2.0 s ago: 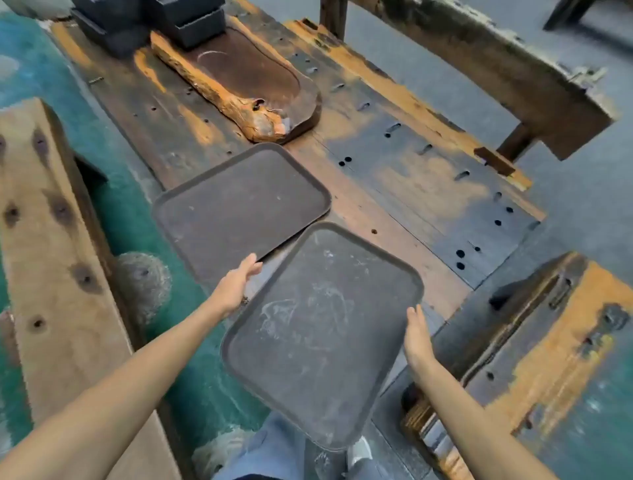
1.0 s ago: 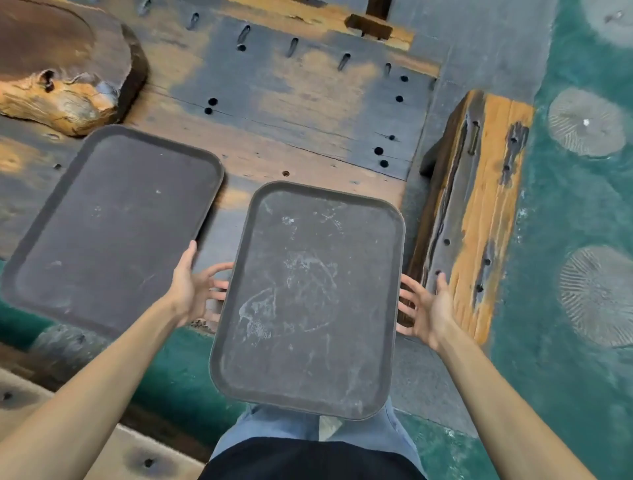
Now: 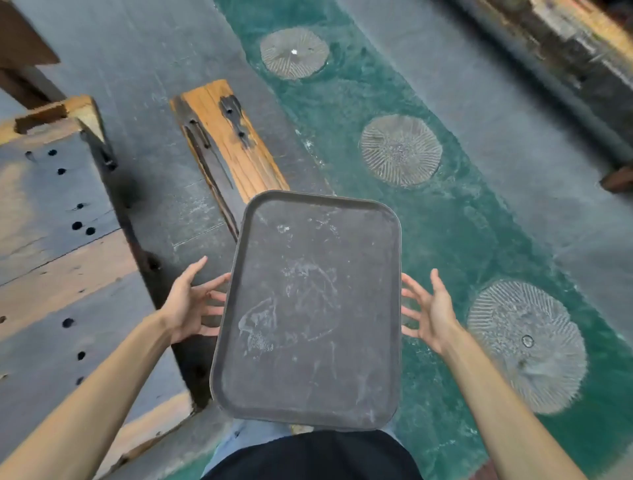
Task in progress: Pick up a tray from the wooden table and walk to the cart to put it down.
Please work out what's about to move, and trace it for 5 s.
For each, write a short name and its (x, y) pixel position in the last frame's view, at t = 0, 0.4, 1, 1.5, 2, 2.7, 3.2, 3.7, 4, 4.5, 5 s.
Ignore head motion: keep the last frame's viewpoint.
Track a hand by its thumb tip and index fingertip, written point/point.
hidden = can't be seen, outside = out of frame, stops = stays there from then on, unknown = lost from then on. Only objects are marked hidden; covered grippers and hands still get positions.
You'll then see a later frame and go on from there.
dark tray with white smears: (311, 307) (434, 293) (597, 330) outside outside outside outside hidden hidden hidden hidden
left hand: (208, 259)/(236, 278) (368, 213)/(371, 240) (593, 216)/(561, 248) outside outside outside outside unknown
right hand: (434, 270)/(397, 277) (577, 310)/(525, 301) outside outside outside outside outside unknown

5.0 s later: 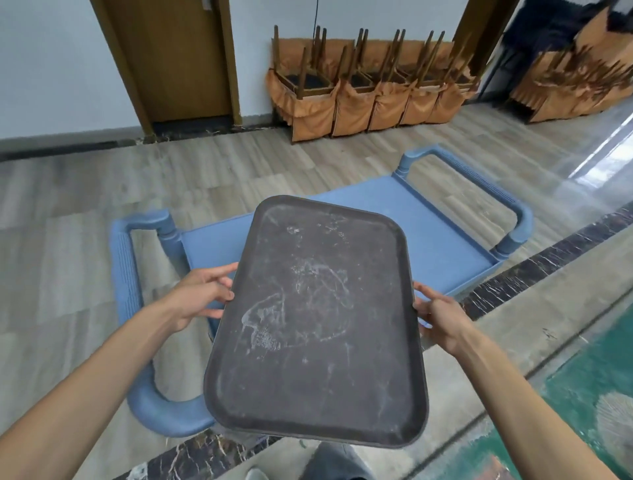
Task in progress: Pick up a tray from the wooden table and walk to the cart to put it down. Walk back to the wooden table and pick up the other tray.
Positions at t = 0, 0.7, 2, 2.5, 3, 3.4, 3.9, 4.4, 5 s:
dark tray with white smears: (320, 314) (263, 282) (245, 288) (245, 288) (245, 288) hidden hidden hidden hidden
left hand: (230, 298)/(241, 268) (177, 293)/(181, 270) (170, 280)/(130, 257) outside outside unknown
right hand: (418, 312)/(406, 288) (334, 259)/(323, 245) (244, 242)/(239, 218) (30, 419)/(8, 361) outside outside unknown

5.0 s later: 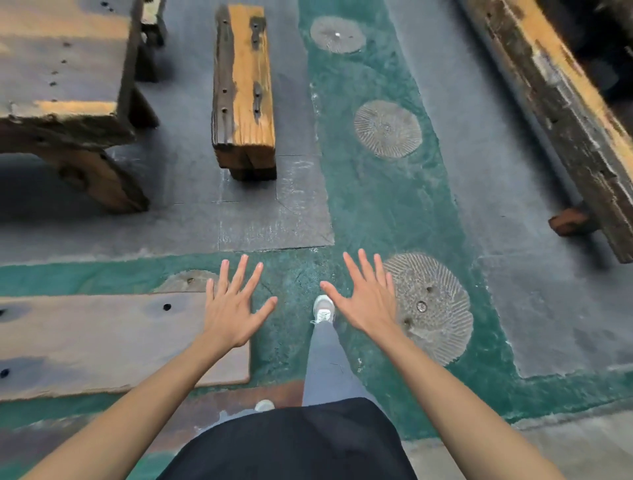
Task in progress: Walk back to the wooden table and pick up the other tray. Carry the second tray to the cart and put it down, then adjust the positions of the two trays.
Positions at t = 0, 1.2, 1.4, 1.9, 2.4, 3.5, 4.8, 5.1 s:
plain dark brown tray: hidden outside outside outside outside outside (106, 109) (160, 130)
left hand: (273, 298)/(258, 262) (83, 139)/(47, 140) (23, 128)/outside outside outside outside outside/(72, 41) (137, 24)/(147, 60)
right hand: (324, 282)/(348, 251) (107, 105)/(106, 91) (53, 95)/(54, 82) outside outside outside (142, 127)/(143, 131) (184, 165)/(184, 165)

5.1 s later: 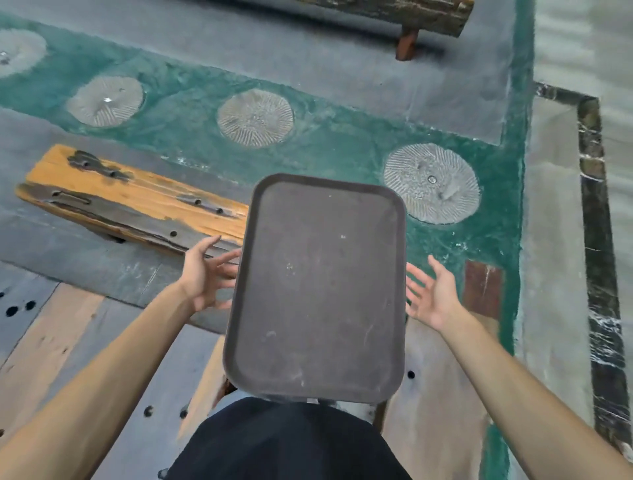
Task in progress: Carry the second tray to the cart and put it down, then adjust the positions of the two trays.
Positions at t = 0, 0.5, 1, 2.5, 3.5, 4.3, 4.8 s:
plain dark brown tray: (319, 284) (394, 209) (500, 182) outside outside hidden hidden
left hand: (223, 239)/(247, 256) (335, 136)/(344, 162) (480, 98)/(473, 125) outside unknown
right hand: (426, 256)/(401, 264) (510, 206)/(479, 212) (614, 210)/(581, 206) outside unknown

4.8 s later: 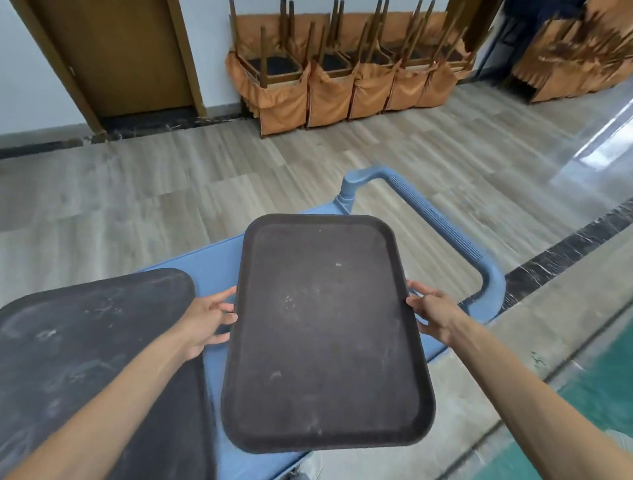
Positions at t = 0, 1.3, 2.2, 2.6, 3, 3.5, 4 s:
dark tray with white smears: (89, 376) (89, 376) (104, 416) (114, 412) (127, 401) (129, 398) (112, 409)
plain dark brown tray: (323, 326) (329, 290) stops
left hand: (233, 321)/(240, 288) (219, 312)/(220, 286) outside outside outside outside outside
right hand: (410, 305)/(401, 285) (370, 272)/(375, 258) (214, 385)/(218, 358) (215, 379)/(221, 359) (237, 360)/(217, 364) (238, 364)/(228, 351) outside

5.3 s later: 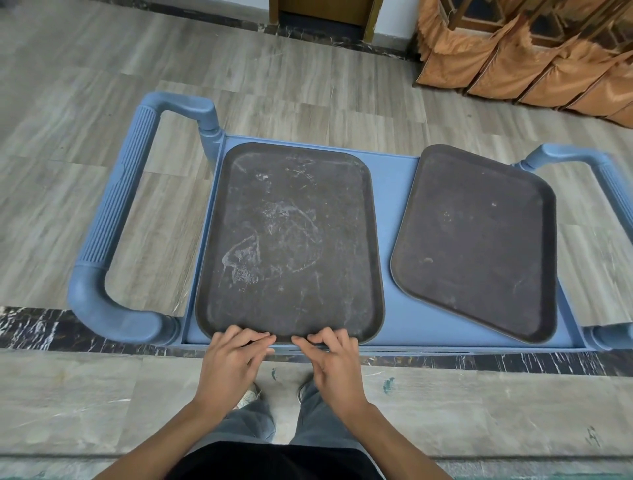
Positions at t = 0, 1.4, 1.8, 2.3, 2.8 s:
dark tray with white smears: (292, 240) (352, 226) stops
left hand: (268, 350)/(273, 339) (406, 229)/(396, 209) (404, 220)/(406, 220) (396, 204)/(406, 236) (426, 245)/(400, 239)
right hand: (322, 364)/(295, 337) (550, 258)/(559, 248) (554, 252)/(542, 243) (573, 218)/(532, 238) (546, 234)/(530, 239)

